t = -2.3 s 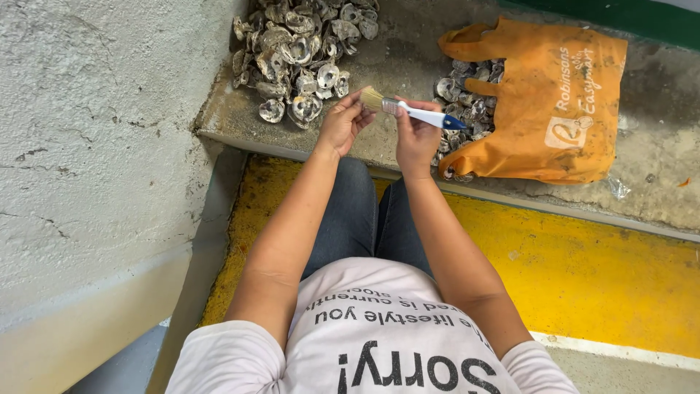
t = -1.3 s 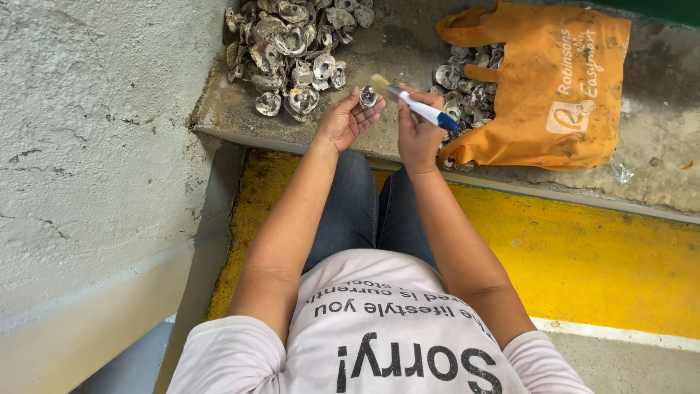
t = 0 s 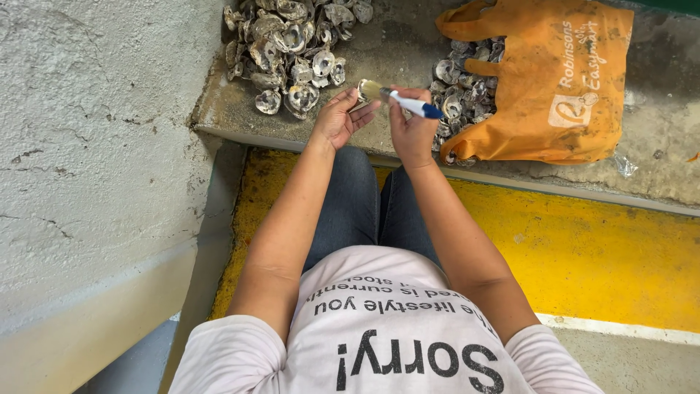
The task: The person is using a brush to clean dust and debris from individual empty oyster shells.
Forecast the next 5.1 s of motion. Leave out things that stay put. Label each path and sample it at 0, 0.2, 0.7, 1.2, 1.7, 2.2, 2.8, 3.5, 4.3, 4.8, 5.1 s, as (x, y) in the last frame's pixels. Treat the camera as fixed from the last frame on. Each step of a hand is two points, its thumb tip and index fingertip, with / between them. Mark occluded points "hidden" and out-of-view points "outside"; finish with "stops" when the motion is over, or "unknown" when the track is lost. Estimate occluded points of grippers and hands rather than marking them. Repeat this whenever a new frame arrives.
white and blue paintbrush: (401, 101) (406, 98) (416, 98) (410, 100) (418, 97) (413, 101) (417, 98) (410, 89) (417, 84) (417, 104) (433, 104)
small oyster shell: (364, 91) (367, 92) (359, 95) (356, 93) (357, 95) (357, 88) (358, 91) (350, 77) (348, 77) hidden hidden
left hand: (354, 90)/(362, 87) (355, 89)/(364, 88) (361, 101)/(354, 68) (356, 99)/(352, 70) (362, 102)/(355, 75) (352, 87)/(357, 76) (350, 89)/(355, 81) (360, 82)/(352, 63) (354, 82)/(346, 58) (267, 25)/(269, 8) (326, 10)/(336, 6)
right hand: (392, 98)/(401, 93) (392, 97)/(403, 92) (400, 94)/(410, 90) (397, 96)/(407, 94) (403, 91)/(413, 88) (398, 97)/(408, 92) (402, 95)/(412, 91) (397, 86)/(408, 83) (403, 80)/(411, 78) (405, 101)/(414, 98) (423, 101)/(432, 98)

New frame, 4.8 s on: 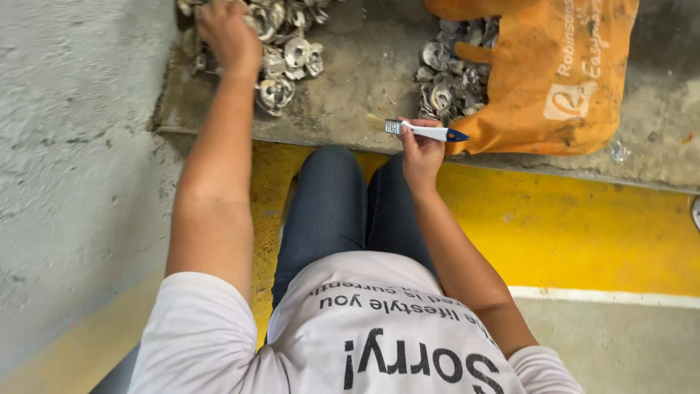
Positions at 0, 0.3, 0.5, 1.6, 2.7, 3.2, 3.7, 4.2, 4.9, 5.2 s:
white and blue paintbrush: (418, 130) (435, 127) (443, 138) (406, 135) (428, 118) (400, 120) (417, 112) (396, 117) (403, 123) (418, 125)
larger pale oyster shell: hidden hidden hidden (366, 86) (346, 91) (354, 92) (339, 94) (345, 91) (348, 105) (352, 104)
left hand: (243, 30)/(244, 9) (311, 10)/(323, 4) (417, 67)/(429, 49) (354, 73)/(362, 60) (349, 102)/(346, 76) (362, 101)/(340, 66) (348, 102)/(330, 69) (346, 104)/(345, 73) (346, 109)/(350, 86) (352, 112)/(351, 85)
right hand: (404, 127)/(414, 124) (423, 123)/(433, 120) (432, 135)/(441, 133) (395, 131)/(402, 125) (411, 113)/(419, 107) (385, 119)/(393, 112) (400, 108)/(406, 101) (375, 115)/(379, 110) (388, 120)/(396, 114) (401, 121)/(407, 116)

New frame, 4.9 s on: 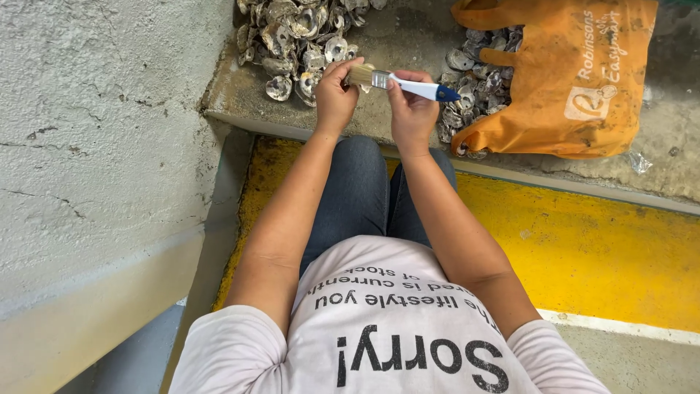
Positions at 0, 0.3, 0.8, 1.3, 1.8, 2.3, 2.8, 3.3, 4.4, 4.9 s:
white and blue paintbrush: (404, 84) (418, 88) (424, 90) (434, 90) (438, 88) (436, 86) (440, 87) (423, 85) (443, 73) (416, 85)
larger pale oyster shell: (359, 77) (362, 77) (366, 78) (366, 77) (369, 75) (369, 71) (373, 68) (370, 74) (374, 65) (372, 61)
left hand: (357, 81)/(361, 58) (362, 86)/(363, 60) (370, 90)/(368, 62) (368, 90)/(365, 63) (369, 89)/(366, 62) (367, 73)/(363, 51) (367, 69)/(372, 66) (372, 88)/(370, 67) (361, 73)/(368, 61) (356, 67)/(366, 65)
right hand: (390, 81)/(398, 76) (402, 84)/(408, 80) (412, 87)/(418, 85) (420, 85)/(428, 80) (422, 82)/(430, 77) (419, 81)/(427, 76) (423, 82)/(428, 80) (409, 83)/(415, 77) (426, 68)/(433, 62) (398, 80)/(403, 76)

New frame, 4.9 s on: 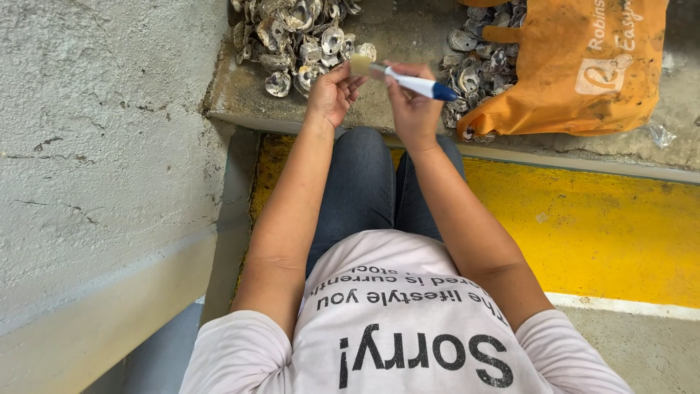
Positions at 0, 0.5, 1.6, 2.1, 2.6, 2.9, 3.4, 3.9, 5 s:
white and blue paintbrush: (405, 80) (404, 79) (421, 63) (421, 54) (409, 65) (408, 55) (397, 70) (403, 64) (394, 59)
larger pale oyster shell: (362, 58) (358, 66) (357, 72) (358, 64) (351, 50) (355, 50) (352, 39) (345, 37) (330, 47)
left hand: (345, 65)/(356, 62) (342, 71)/(350, 61) (364, 83)/(359, 60) (360, 75)/(355, 59) (352, 67)/(342, 46) (353, 64)/(352, 44) (347, 54)/(347, 35) (344, 52)/(342, 37) (331, 43)/(337, 46)
right hand: (386, 76)/(391, 72) (388, 78)/(393, 74) (403, 59)/(410, 56) (407, 47)/(414, 44) (394, 62)/(402, 60) (391, 52)/(398, 47) (381, 68)/(388, 60) (389, 61)/(396, 57) (375, 58)/(382, 52)

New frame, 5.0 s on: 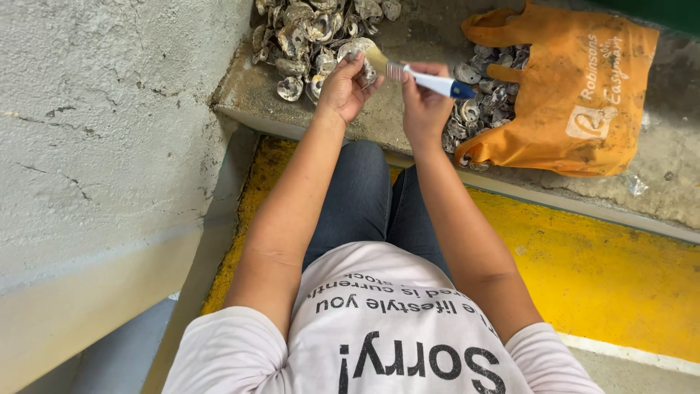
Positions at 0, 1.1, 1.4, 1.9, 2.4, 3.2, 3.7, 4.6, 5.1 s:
white and blue paintbrush: (421, 78) (422, 80) (417, 69) (420, 75) (436, 75) (435, 67) (424, 64) (397, 89) (420, 70)
larger pale oyster shell: (358, 57) (355, 61) (363, 73) (355, 65) (359, 62) (360, 68) (364, 66) (366, 63) (359, 50)
left hand: (359, 53)/(364, 57) (354, 58)/(356, 59) (360, 70)/(362, 58) (355, 62)/(354, 64) (351, 67)/(349, 60) (351, 77)/(351, 74) (357, 70)/(356, 66) (348, 66)/(355, 69) (342, 57)/(347, 58)
right hand: (404, 74)/(412, 69) (409, 75)/(417, 73) (407, 64)/(414, 62) (414, 70)/(422, 68) (431, 66)/(437, 65) (423, 60)/(430, 58) (409, 57)/(416, 56) (389, 83)/(393, 82) (407, 64)/(414, 58)

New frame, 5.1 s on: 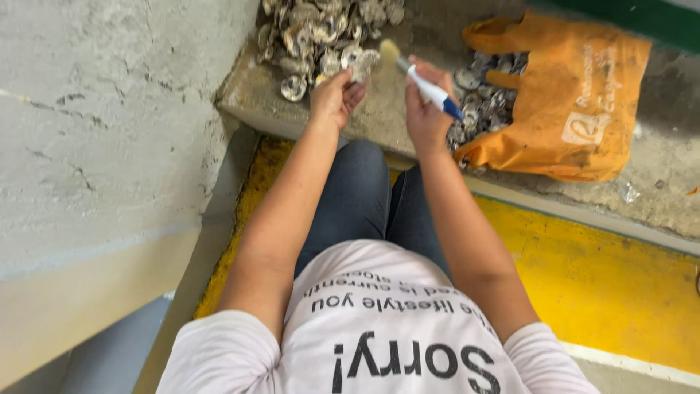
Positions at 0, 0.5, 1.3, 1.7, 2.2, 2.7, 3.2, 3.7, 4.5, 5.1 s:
white and blue paintbrush: (422, 83) (393, 107) (417, 96) (410, 101) (420, 90) (414, 89) (411, 93) (409, 91) (414, 89) (436, 86)
larger pale oyster shell: (363, 65) (368, 77) (366, 82) (368, 80) (366, 80) (362, 82) stops
left hand: (347, 71)/(352, 72) (351, 84)/(357, 85) (356, 87)/(361, 88) (355, 86)/(358, 86) (356, 90)/(357, 86) (350, 87)/(353, 85) (347, 84)/(354, 84) (362, 85)/(361, 72) (361, 87)/(362, 73) (355, 89)/(352, 74)
right hand: (410, 78)/(417, 72) (382, 102)/(388, 98) (404, 92)/(412, 87) (395, 97)/(401, 94) (406, 83)/(415, 78) (400, 85)/(406, 81) (394, 89)/(402, 85) (394, 89)/(400, 85) (401, 85)/(409, 80) (426, 80)/(433, 78)

